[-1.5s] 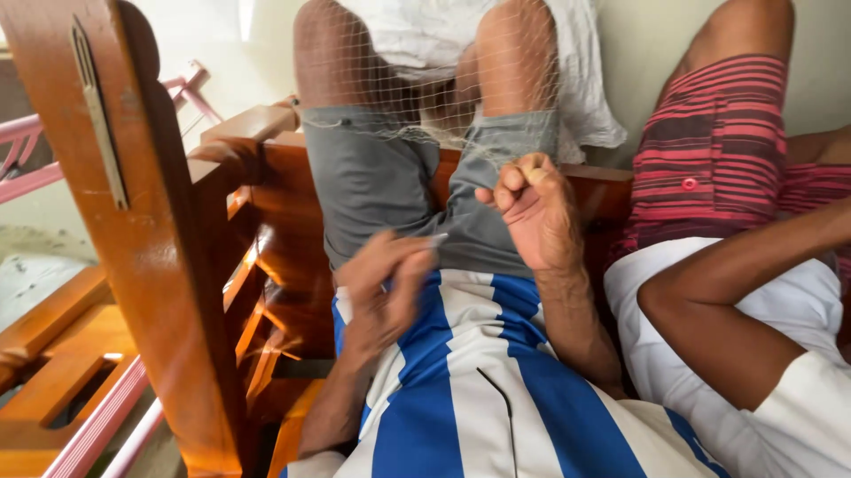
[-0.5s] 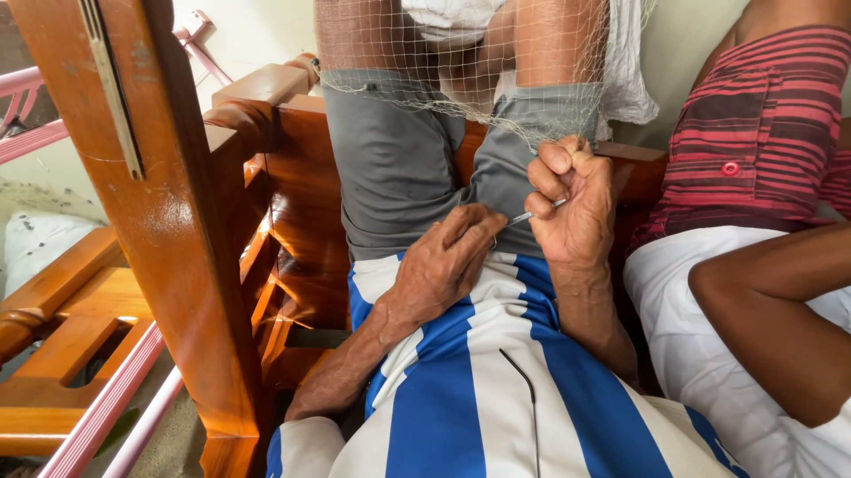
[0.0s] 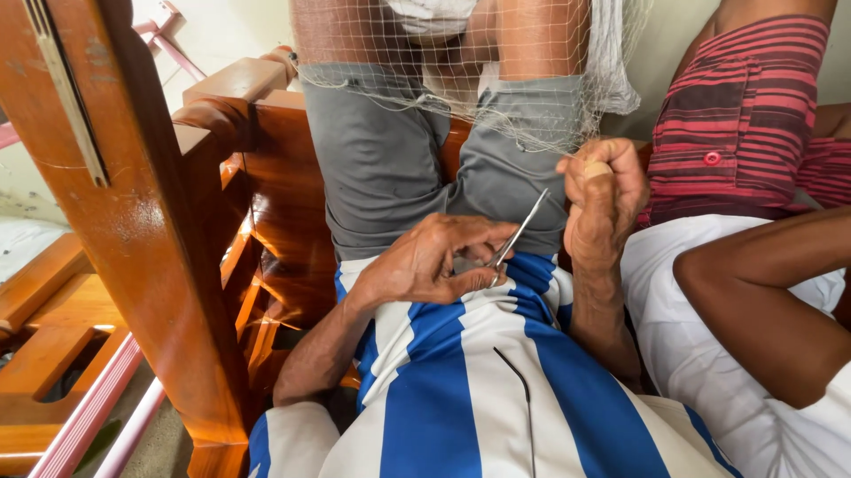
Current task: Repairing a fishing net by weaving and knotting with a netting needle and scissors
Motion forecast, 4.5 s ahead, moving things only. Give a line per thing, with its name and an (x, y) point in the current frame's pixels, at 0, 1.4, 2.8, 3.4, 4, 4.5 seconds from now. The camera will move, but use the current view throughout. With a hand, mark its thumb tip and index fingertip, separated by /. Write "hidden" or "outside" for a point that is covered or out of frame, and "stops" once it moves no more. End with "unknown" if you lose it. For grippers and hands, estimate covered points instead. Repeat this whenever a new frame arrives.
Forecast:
small steel scissors: (520, 231) (542, 203) (547, 198) (476, 141) (508, 117) (468, 142)
pale mesh fishing net: (472, 69) (478, 83) (479, 88) (477, 85) (469, 87) (472, 97)
left hand: (499, 281)/(523, 229) (510, 232)/(541, 202) (504, 229)/(540, 197) (488, 195)/(488, 144) (516, 163)/(510, 135) (490, 198)/(480, 152)
right hand: (590, 163)/(588, 169) (583, 188)/(581, 191) (580, 188)/(579, 190) (568, 175)/(566, 179) (549, 187)/(552, 194) (543, 167)/(502, 178)

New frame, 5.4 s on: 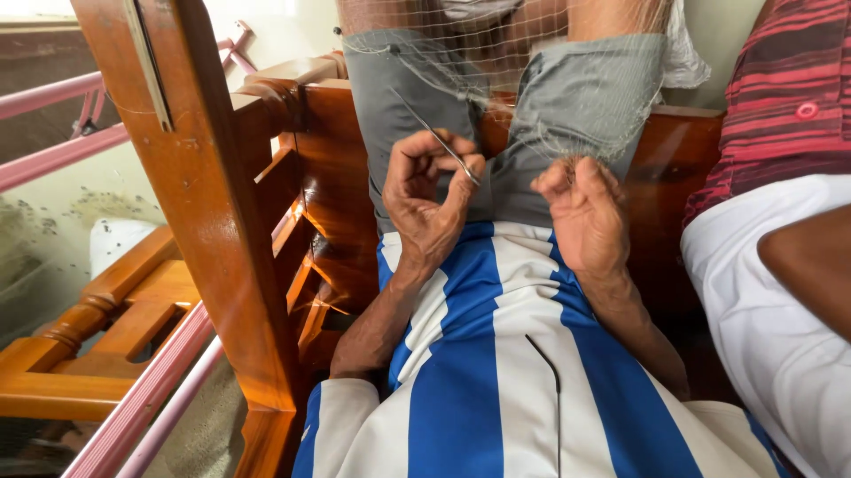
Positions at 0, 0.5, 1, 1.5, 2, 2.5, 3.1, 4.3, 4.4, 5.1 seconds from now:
small steel scissors: (439, 138) (413, 163) (405, 150) (396, 148) (403, 143) (407, 139) (417, 139) (484, 183) (485, 192) (487, 131)
pale mesh fishing net: (532, 73) (501, 103) (503, 106) (504, 102) (510, 105) (511, 107) (519, 108) (537, 102) (533, 102) (541, 100)
left hand: (480, 163)/(449, 136) (412, 236)/(431, 171) (401, 213)/(421, 157) (386, 206)/(414, 152) (391, 206)/(420, 150) (395, 201)/(426, 147) (407, 204)/(438, 147) (497, 240)/(501, 187) (493, 255)/(501, 202) (518, 171)/(491, 122)
right hand: (589, 164)/(573, 199) (527, 186)/(521, 166) (547, 181)/(511, 163) (568, 144)/(544, 150) (518, 197)/(503, 156) (530, 178)/(520, 174) (540, 174)/(532, 172) (534, 189)/(532, 174) (526, 195)/(526, 178) (558, 181)/(544, 172)

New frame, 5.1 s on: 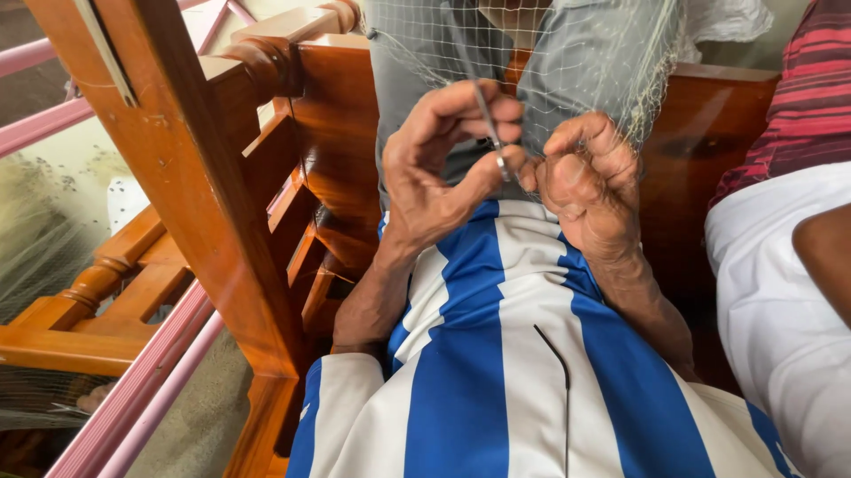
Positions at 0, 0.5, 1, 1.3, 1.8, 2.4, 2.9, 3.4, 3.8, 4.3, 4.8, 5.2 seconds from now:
small steel scissors: (484, 106) (523, 101) (508, 108) (502, 113) (499, 107) (533, 148) (552, 186) (545, 181) (551, 171) stops
pale mesh fishing net: (552, 66) (560, 55) (553, 63) (549, 70) (551, 71) (573, 54) (577, 55) (574, 55) (574, 54) (568, 36) (560, 34) (556, 35)
left hand: (519, 155)/(490, 94) (511, 161)/(516, 105) (489, 165)/(503, 111) (483, 173)/(499, 122) (484, 169)/(491, 115) (521, 218)/(530, 137) (514, 242)/(562, 183) (513, 234)/(556, 180) (513, 219)/(562, 170) (511, 213)/(566, 153) (505, 216)/(565, 156) (515, 218)/(560, 159)
right hand: (567, 164)/(553, 151) (574, 154)/(568, 161) (574, 147)/(562, 140) (545, 162)/(540, 159) (550, 160)/(549, 160) (610, 140)/(612, 139) (616, 143)/(615, 141) (609, 143)/(605, 144) (608, 139)/(604, 143) (613, 138)/(610, 140) (615, 141)/(617, 141) (618, 140)/(616, 145)

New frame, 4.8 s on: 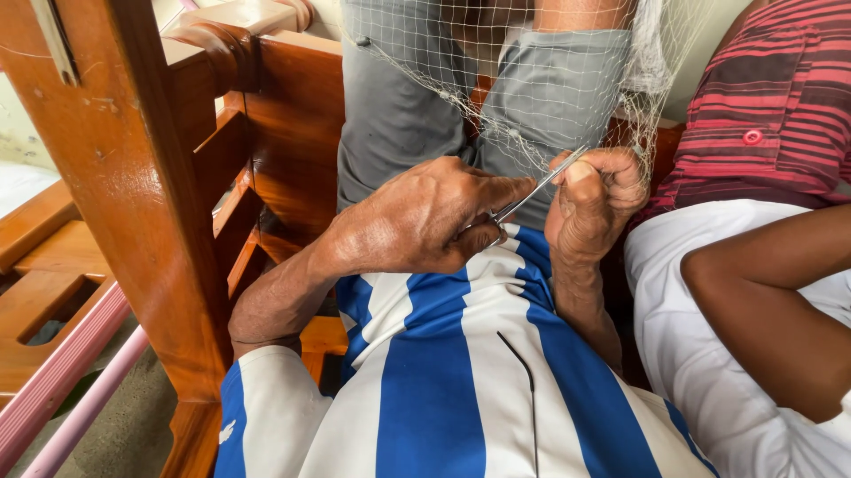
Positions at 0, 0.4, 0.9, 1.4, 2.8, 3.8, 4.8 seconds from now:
small steel scissors: (535, 193) (536, 193) (541, 184) (543, 184) (530, 105) (455, 158) (6, 120)
pale mesh fishing net: (539, 73) (536, 74) (535, 76) (536, 76) (526, 72) (525, 94) (518, 74)
left hand: (487, 235)/(546, 184) (497, 237)/(541, 186) (479, 227)/(531, 180) (469, 221)/(540, 179) (533, 149)/(520, 85) (477, 207)/(454, 146) (43, 189)/(6, 173)
right hand: (580, 173)/(581, 173) (583, 172)/(580, 176) (576, 176)/(581, 178) (579, 175)/(584, 176) (542, 175)/(546, 178) (512, 201)/(513, 173) (563, 174)/(542, 148)

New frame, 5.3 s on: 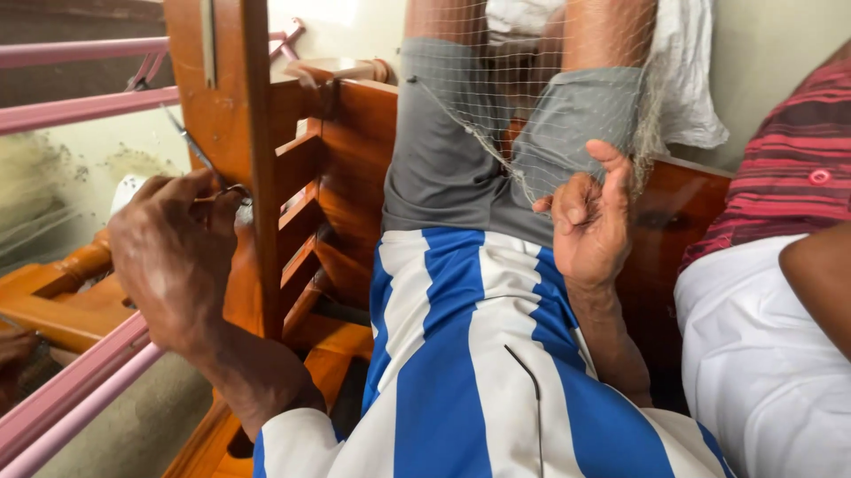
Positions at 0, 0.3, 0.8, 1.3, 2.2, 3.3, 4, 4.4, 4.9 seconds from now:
pale mesh fishing net: (545, 100) (548, 83) (515, 97) (517, 98) (496, 133) (476, 125) (481, 112) (478, 118) (481, 111)
left hand: (233, 188)/(219, 176) (485, 156)/(529, 136) (476, 148)/(486, 148) (510, 178)/(517, 172) (504, 210)/(519, 201) (508, 213)/(515, 217) (506, 191)/(514, 206) (503, 213)/(511, 223) (515, 202)/(522, 209)
right hand: (620, 177)/(589, 149) (602, 189)/(569, 176) (549, 165)/(532, 155) (527, 181)/(527, 176) (563, 229)/(559, 226) (538, 222)/(537, 199) (556, 202)/(563, 196) (556, 216)/(556, 201) (556, 188)/(554, 185)

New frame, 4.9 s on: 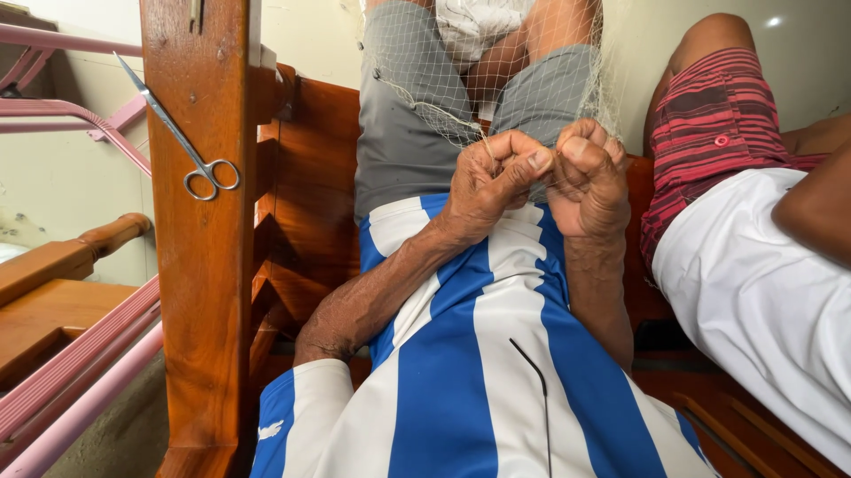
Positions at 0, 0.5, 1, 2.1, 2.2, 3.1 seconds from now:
pale mesh fishing net: (495, 77) (501, 82) (509, 98) (519, 120) (521, 119) (527, 110)
left hand: (544, 155)/(547, 165) (537, 157)/(543, 170) (517, 159)/(531, 157) (451, 160)/(454, 152) (441, 155)/(444, 147) (453, 155)/(424, 157)
right hand: (567, 147)/(562, 146) (570, 150)/(563, 151) (595, 164)/(574, 154) (629, 178)/(596, 154) (605, 174)/(585, 148) (603, 181)/(587, 176)

